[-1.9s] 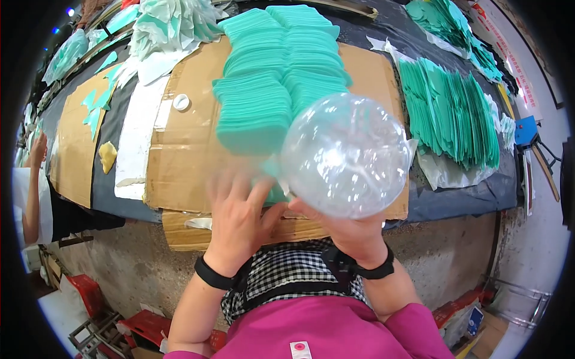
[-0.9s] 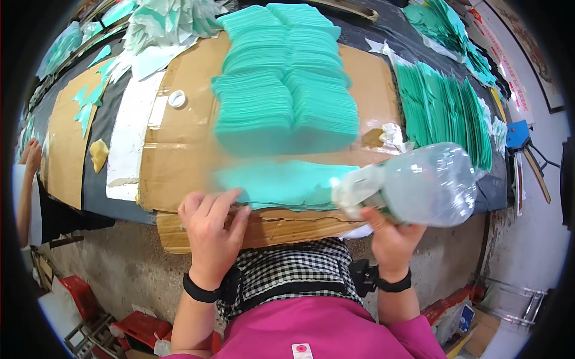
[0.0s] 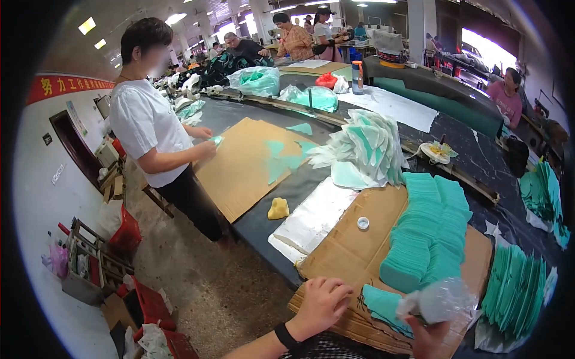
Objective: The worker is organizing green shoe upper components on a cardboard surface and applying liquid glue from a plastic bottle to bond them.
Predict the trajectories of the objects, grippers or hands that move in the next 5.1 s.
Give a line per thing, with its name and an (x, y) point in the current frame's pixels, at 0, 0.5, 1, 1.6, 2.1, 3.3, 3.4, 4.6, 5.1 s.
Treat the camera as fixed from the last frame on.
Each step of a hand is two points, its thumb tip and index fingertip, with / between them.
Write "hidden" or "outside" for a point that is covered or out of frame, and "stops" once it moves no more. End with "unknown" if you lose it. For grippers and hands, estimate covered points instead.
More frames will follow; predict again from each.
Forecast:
clear plastic glue bottle: (438, 302) (495, 336) (495, 338) (489, 336) (455, 314) (433, 293) (438, 295) (481, 310) (370, 308)
green shoe upper piece: hidden hidden (431, 322) (412, 318) (406, 313) (395, 307) (393, 307) (413, 311) (413, 311)
left hand: (347, 301)/(351, 291) (401, 278)/(411, 245) (404, 303)/(411, 289) (393, 312)/(398, 297) (391, 311)/(393, 300) (376, 318)/(384, 303) (376, 318)/(384, 303) (359, 318)/(370, 310) (320, 308)/(326, 297)
right hand: (404, 323)/(428, 296) (483, 344)/(491, 338) (484, 350)/(497, 340) (463, 339)/(487, 327) (428, 332)/(461, 307) (417, 313)/(444, 291) (418, 315)/(444, 292) (458, 319)/(481, 304) (357, 329)/(381, 292)

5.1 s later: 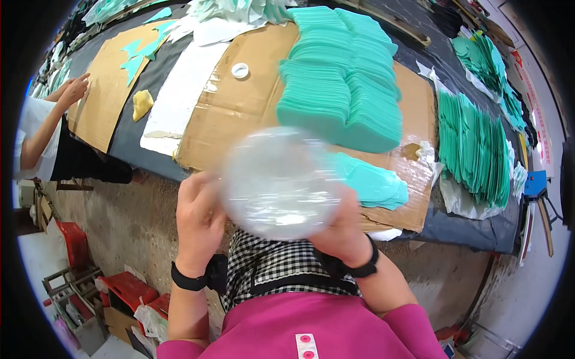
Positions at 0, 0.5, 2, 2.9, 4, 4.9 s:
clear plastic glue bottle: (280, 182) (253, 233) (474, 197) (468, 191) (364, 133) (438, 165)
green shoe upper piece: hidden hidden (355, 178) (360, 176) hidden (344, 170)
left hand: (225, 203)/(224, 185) (242, 199)/(241, 177) (279, 196)/(286, 166) (285, 195)/(293, 170) (284, 157)/(291, 144) (298, 186)/(305, 149)
right hand: (279, 218)/(286, 153) (281, 219)/(281, 173) (449, 199)/(479, 187) (474, 208)/(476, 171) (329, 192)/(356, 138) (378, 188)/(408, 155)

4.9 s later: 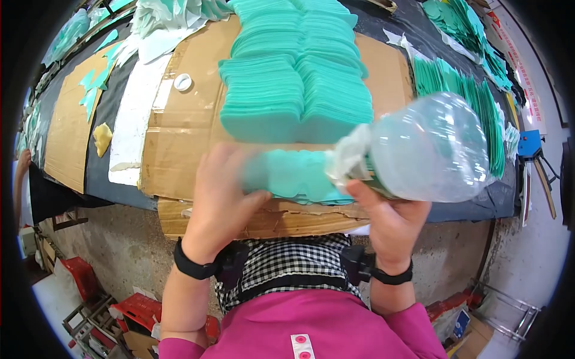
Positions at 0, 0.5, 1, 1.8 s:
clear plastic glue bottle: (415, 151) (276, 116) (395, 153) (269, 174)
green shoe upper piece: (301, 174) (359, 177) stops
left hand: (261, 195)/(259, 155) (224, 197)/(227, 176) (214, 196)/(225, 183) (181, 212)/(178, 196)
right hand: (345, 188)/(377, 144) (257, 191)/(274, 125) (327, 191)/(358, 147) (242, 234)/(231, 169)

